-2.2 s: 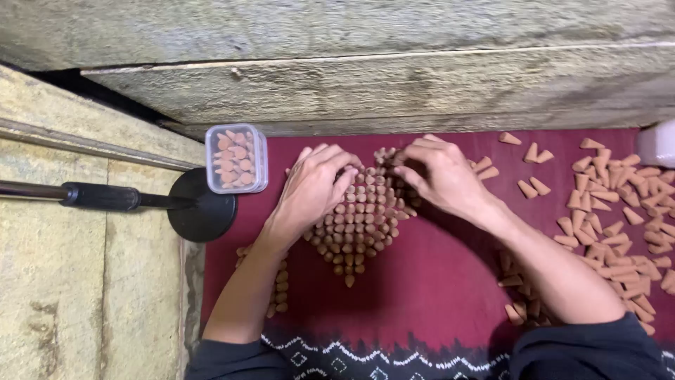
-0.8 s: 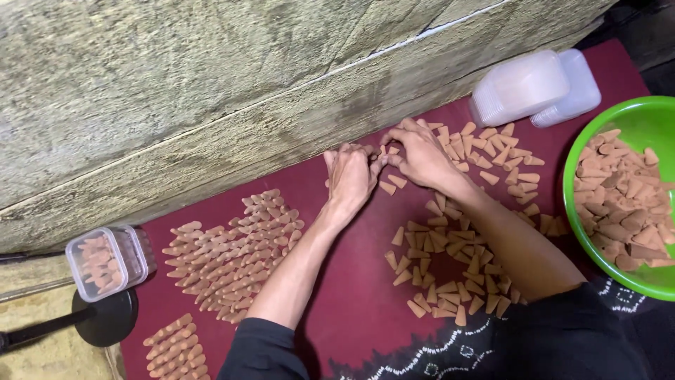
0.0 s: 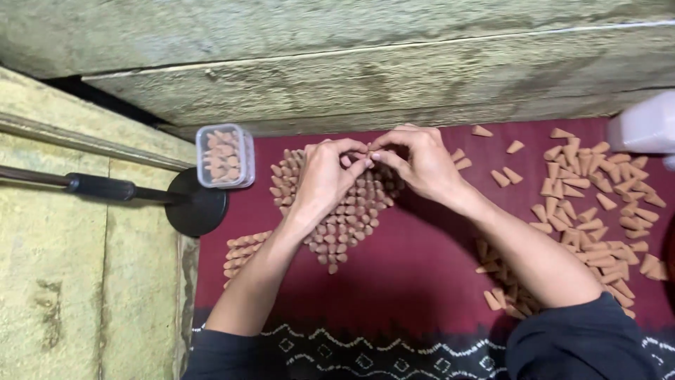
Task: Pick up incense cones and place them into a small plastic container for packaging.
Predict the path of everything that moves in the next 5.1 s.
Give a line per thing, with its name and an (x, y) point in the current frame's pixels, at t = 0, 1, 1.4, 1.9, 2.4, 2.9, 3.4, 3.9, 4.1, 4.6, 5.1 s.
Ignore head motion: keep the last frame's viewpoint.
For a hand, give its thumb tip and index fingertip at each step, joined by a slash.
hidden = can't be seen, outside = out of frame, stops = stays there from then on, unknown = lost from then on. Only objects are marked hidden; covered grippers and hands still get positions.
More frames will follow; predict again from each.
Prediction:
terracotta incense cone: (359, 156) (322, 160) (324, 162) (331, 161) hidden hidden hidden hidden hidden hidden hidden
terracotta incense cone: (374, 150) (331, 155) (330, 157) hidden hidden hidden hidden hidden hidden hidden hidden
terracotta incense cone: hidden hidden hidden hidden hidden hidden hidden hidden (581, 162) (437, 205) (305, 158)
terracotta incense cone: hidden hidden hidden hidden hidden hidden hidden hidden (603, 168) (466, 194) (363, 157)
left hand: (368, 164)/(370, 152) (322, 163)/(326, 163) (321, 165)/(324, 164) (321, 162)/(326, 155) (441, 200)/(450, 193) (543, 224)/(546, 217) (566, 169)/(582, 163) (566, 168)/(579, 164) (558, 178)/(576, 171) (438, 213)/(445, 203) (315, 162)/(318, 153)
right hand: (373, 156)/(370, 151) (338, 161)/(341, 159) (338, 164)/(340, 162) (344, 154)/(347, 153) (458, 211)/(457, 207) (588, 227)/(593, 216) (593, 169)/(594, 159) (597, 175)/(605, 164) (599, 177)/(610, 167) (467, 201)/(472, 184) (372, 158)/(364, 151)

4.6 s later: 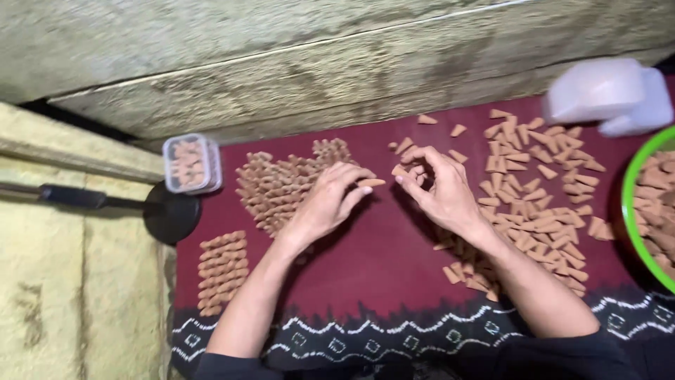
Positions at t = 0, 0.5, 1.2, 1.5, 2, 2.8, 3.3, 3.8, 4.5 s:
terracotta incense cone: (370, 183) (255, 155) (261, 152) (265, 153) (272, 157) stops
terracotta incense cone: (400, 171) (309, 149) (314, 151) (312, 152) hidden hidden hidden hidden hidden
left hand: (371, 189)/(378, 180) (264, 158)/(266, 149) (269, 159)/(273, 152) (268, 160)/(272, 153) (268, 164)/(273, 158) stops
right hand: (401, 178)/(404, 162) (317, 149)/(309, 144) (320, 151)/(319, 153) (319, 155)/(321, 157) (319, 152)/(314, 153) (321, 156)/(312, 152) (319, 158)/(313, 153) stops

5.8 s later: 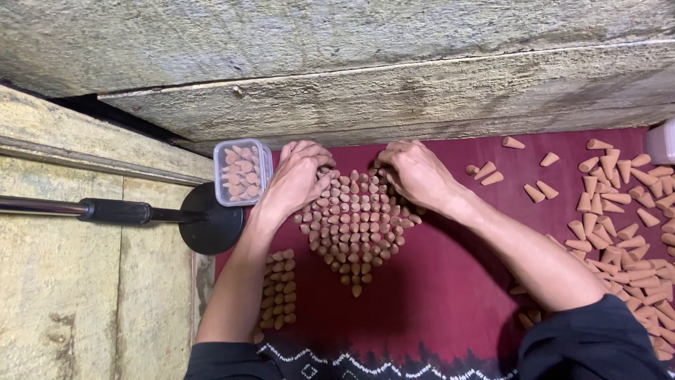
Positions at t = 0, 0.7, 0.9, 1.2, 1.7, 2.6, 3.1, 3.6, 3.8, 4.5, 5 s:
left hand: (327, 179)/(331, 170) (325, 188)/(330, 179) (317, 207)/(321, 194) (315, 210)/(318, 195) (319, 207)/(321, 189) (457, 310)/(448, 305) (532, 344)/(540, 311) (533, 339)/(530, 311) stops
right hand: (384, 175)/(384, 171) (358, 174)/(361, 173) (356, 174)/(359, 173) (355, 181)/(358, 179) (358, 181)/(360, 179) (470, 294)/(466, 285) (543, 342)/(568, 322) (545, 344)/(569, 323) (541, 341)/(567, 322) (535, 338)/(563, 323) (535, 339)/(565, 327)

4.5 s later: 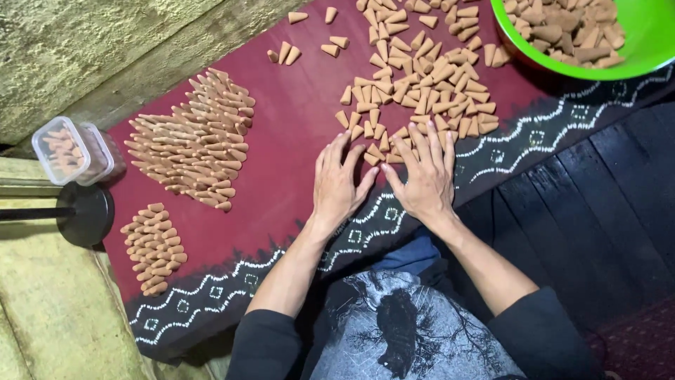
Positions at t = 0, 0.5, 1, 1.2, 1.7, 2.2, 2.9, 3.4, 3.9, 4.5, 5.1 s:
terracotta incense cone: hidden hidden hidden hidden (367, 69) (356, 61) (352, 53) (354, 56) (396, 66) (395, 68) (343, 54)
terracotta incense cone: hidden hidden hidden hidden hidden hidden hidden hidden hidden (444, 88) (401, 91)
left hand: (377, 169)/(363, 146) (379, 167)/(365, 148) (382, 166)/(363, 138) (377, 129)/(356, 106) (367, 70)/(361, 57) (355, 65)/(359, 60) (352, 57)/(355, 49) (362, 59)/(355, 51) (392, 71)/(399, 60) (392, 74)/(399, 63) (346, 62)/(351, 48)
right hand: (381, 164)/(395, 138) (380, 164)/(394, 139) (382, 163)/(395, 140) (397, 138)/(410, 120) (398, 83)/(406, 69) (390, 80)/(393, 76) (409, 78)/(409, 74) (460, 80)/(474, 66) (477, 86)/(479, 75) (448, 91)/(454, 86) (408, 97)/(412, 92)

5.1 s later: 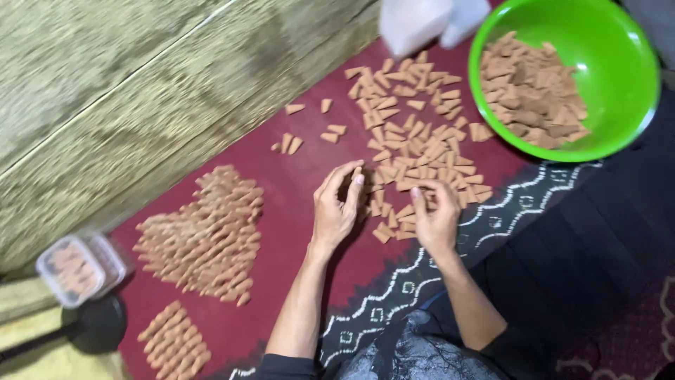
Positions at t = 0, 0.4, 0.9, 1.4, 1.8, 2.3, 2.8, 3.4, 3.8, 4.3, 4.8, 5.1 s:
terracotta incense cone: (358, 171) (277, 227) (129, 255) (134, 217) (145, 214) (152, 215) (151, 217) (149, 217) (153, 216) (156, 217) stops
terracotta incense cone: (407, 185) (328, 204) (176, 225) (173, 192) (181, 189) (197, 190) stops
left hand: (361, 177)/(363, 164) (281, 231)/(282, 220) (138, 258)/(127, 246) (131, 218)/(132, 209) (141, 219)/(146, 209) (146, 226)/(156, 217) (146, 226)/(157, 221) (143, 229)/(154, 213) (150, 234)/(156, 216) (151, 225)/(158, 209) (148, 232)/(152, 209) (152, 226)/(159, 210)
right hand: (415, 190)/(417, 184) (342, 201)/(340, 193) (182, 219)/(176, 214) (172, 186)/(170, 185) (181, 188)/(177, 187) (203, 189)/(199, 187) (204, 193)/(199, 192) (199, 191)/(195, 190) (201, 192)/(200, 191) (200, 193)/(201, 191) (198, 193)/(198, 192) (195, 193)/(196, 193)

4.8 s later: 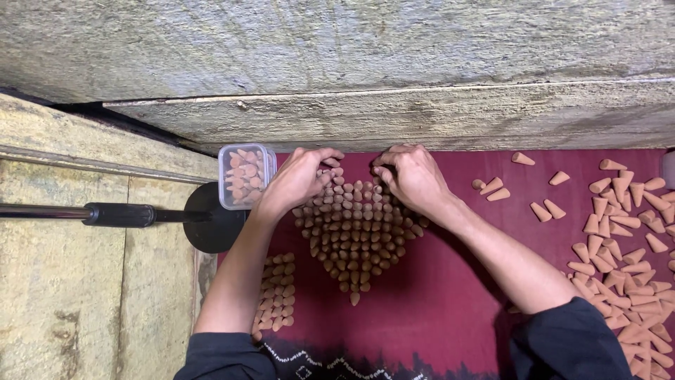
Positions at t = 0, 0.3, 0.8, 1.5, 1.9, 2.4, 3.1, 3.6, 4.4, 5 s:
terracotta incense cone: (491, 186) (491, 186) (491, 186) (491, 186) (491, 186) (491, 186) (500, 193) (479, 186) (533, 301) (467, 310)
terracotta incense cone: hidden hidden hidden hidden hidden hidden hidden hidden (600, 247) (515, 308)
left hand: (324, 182)/(338, 163) (328, 177)/(341, 167) (332, 180)/(346, 165) (334, 192)/(347, 170) (457, 328)/(469, 309) (506, 359)/(510, 337) (505, 208)/(513, 193) (482, 191)/(490, 183) (539, 326)/(539, 323) (469, 326)/(469, 314)
right hand: (379, 172)/(378, 170) (380, 172)/(378, 171) (380, 171)/(377, 170) (393, 188)/(388, 177) (484, 313)/(479, 299) (522, 361)/(525, 346) (535, 354)/(542, 345) (604, 299)/(617, 291) (588, 254)/(593, 250) (521, 316)/(519, 304)

